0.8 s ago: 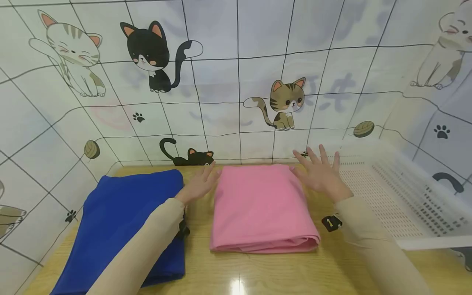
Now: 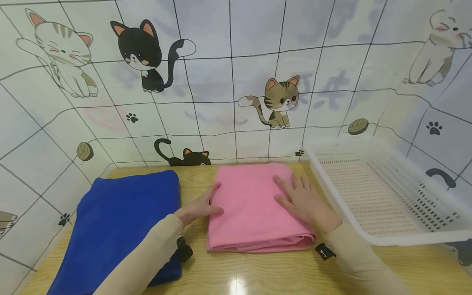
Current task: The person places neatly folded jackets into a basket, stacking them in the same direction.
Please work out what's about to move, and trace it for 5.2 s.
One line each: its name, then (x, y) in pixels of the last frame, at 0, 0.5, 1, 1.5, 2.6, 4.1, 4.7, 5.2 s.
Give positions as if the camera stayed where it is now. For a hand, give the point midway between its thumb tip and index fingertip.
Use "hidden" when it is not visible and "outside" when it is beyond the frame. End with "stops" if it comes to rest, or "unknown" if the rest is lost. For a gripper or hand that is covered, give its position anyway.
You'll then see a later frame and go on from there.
folded pink jacket: (257, 206) (257, 206) (253, 206) (244, 200) (254, 174) (345, 161) (383, 165) (394, 180)
left hand: (225, 195) (223, 196) (220, 194) (213, 181) (218, 154) (299, 153) (335, 161) (352, 178)
right hand: (278, 185) (283, 187) (282, 184) (278, 179) (289, 152) (385, 140) (420, 138) (424, 153)

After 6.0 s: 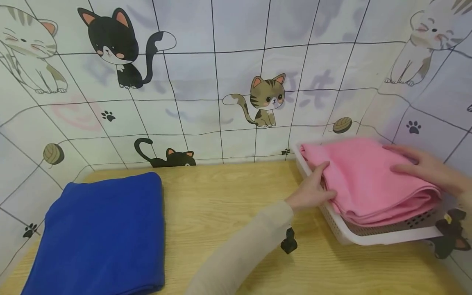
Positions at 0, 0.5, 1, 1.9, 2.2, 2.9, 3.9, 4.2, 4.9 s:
folded pink jacket: (367, 180) (362, 187) (359, 188) stops
left hand: (337, 177) (338, 189) (332, 190) (288, 177) (267, 175) (239, 183) (214, 171) unknown
right hand: (391, 153) (375, 165) (375, 173) (352, 159) (340, 160) (313, 165) (272, 158) (262, 157) (240, 165)

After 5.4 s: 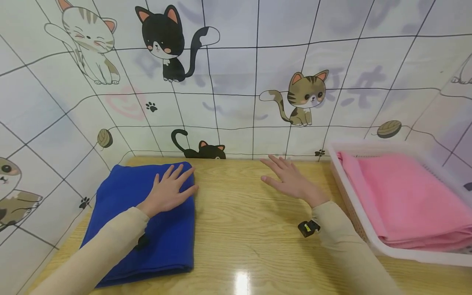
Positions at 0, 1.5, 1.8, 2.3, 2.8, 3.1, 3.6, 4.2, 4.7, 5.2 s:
folded blue jacket: (142, 220) (142, 220) (147, 221) (173, 220) (206, 220) (221, 221) (231, 223) (237, 215) (240, 205) (256, 200)
left hand: (198, 177) (111, 202) (114, 210) (139, 210) (171, 211) (185, 213) (190, 211) (199, 200) (202, 183) (215, 174)
right hand: (265, 169) (261, 185) unknown

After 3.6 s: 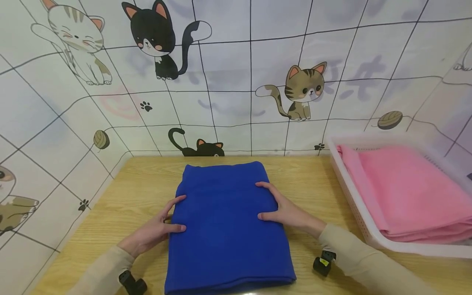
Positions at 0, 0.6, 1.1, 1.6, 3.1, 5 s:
folded blue jacket: (229, 223) (235, 215) (238, 205) (253, 200) (337, 176) (416, 179)
left hand: (188, 211) (197, 200) (200, 183) (212, 174) (281, 143) (363, 164)
right hand: (259, 199) (270, 193) (277, 180) (295, 172) (387, 149) unknown

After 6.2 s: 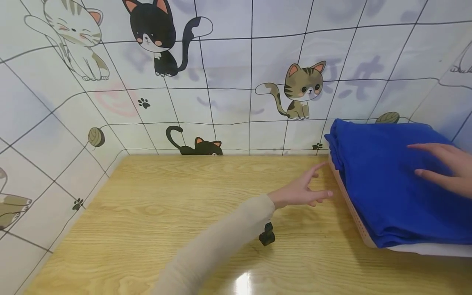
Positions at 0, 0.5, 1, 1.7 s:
left hand: (331, 177) (296, 178) (262, 180) unknown
right hand: (415, 154) (377, 159) (344, 162) unknown

